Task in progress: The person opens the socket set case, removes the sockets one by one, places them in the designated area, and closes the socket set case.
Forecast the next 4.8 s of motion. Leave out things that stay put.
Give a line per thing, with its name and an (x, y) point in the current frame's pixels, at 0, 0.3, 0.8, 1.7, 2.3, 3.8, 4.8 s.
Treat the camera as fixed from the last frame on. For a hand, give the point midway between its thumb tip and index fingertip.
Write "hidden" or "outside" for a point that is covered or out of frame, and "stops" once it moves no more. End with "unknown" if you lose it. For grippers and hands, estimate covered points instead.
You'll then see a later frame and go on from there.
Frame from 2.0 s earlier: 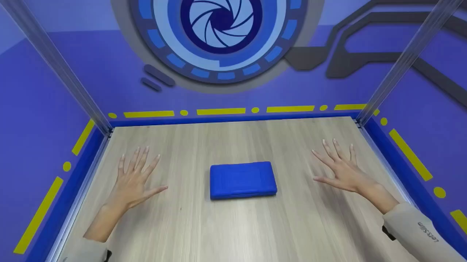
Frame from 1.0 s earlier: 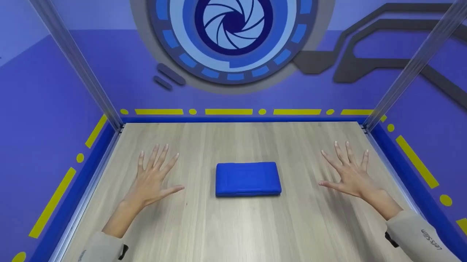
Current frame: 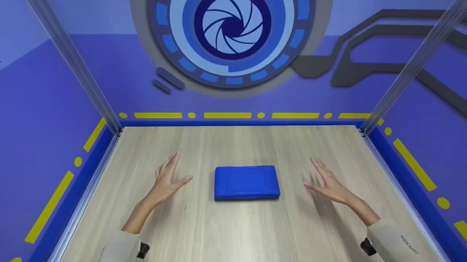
left hand: (187, 167) (195, 171) (214, 181) (227, 184) (227, 188) (233, 185) (232, 183)
right hand: (311, 174) (305, 177) (288, 186) (279, 187) (278, 187) (281, 177) (258, 193)

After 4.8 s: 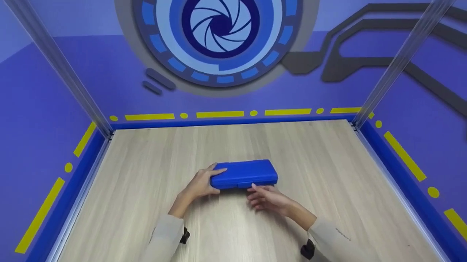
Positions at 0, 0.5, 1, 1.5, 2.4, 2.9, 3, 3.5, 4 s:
right hand: (253, 191) (249, 187) (248, 186) (248, 189) (279, 179) (275, 185) (274, 184) (273, 183) (275, 174)

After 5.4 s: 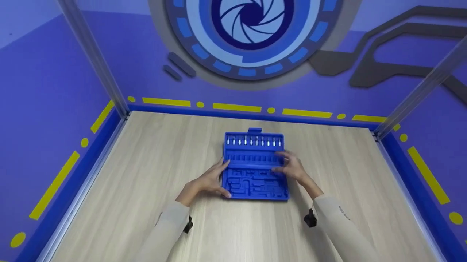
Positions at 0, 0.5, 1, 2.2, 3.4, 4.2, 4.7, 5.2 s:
right hand: (278, 163) (276, 171) (281, 176) (281, 175) (282, 155) (281, 150) stops

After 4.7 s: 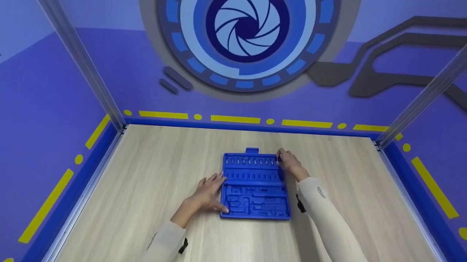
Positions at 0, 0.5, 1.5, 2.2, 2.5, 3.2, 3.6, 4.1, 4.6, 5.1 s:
small metal bit socket: (279, 160) (278, 162) (286, 166) (295, 181) (297, 180) (298, 182) (297, 182) hidden hidden hidden
right hand: (280, 162) (281, 163) (289, 168) (297, 183) (298, 182) (298, 182) (299, 183) (288, 169) (274, 166) (275, 164)

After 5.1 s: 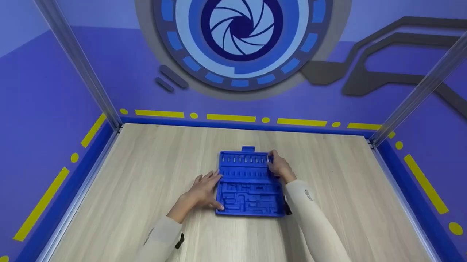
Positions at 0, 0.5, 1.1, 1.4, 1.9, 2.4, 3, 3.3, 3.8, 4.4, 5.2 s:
small metal bit socket: (269, 160) (268, 160) (270, 160) (269, 161) (272, 164) (279, 166) (288, 172) (296, 174) (301, 179) (299, 180) (297, 178)
right hand: (270, 162) (269, 165) (272, 163) (272, 161) (273, 162) (279, 170) (288, 174) (297, 176) (302, 182) (299, 184) (297, 181)

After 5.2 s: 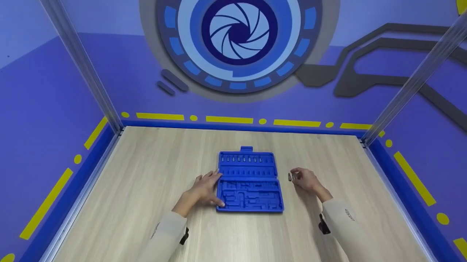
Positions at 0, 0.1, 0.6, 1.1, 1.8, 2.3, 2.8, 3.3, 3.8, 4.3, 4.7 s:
right hand: (294, 179) (294, 179) (298, 179) (287, 168) (266, 164) stops

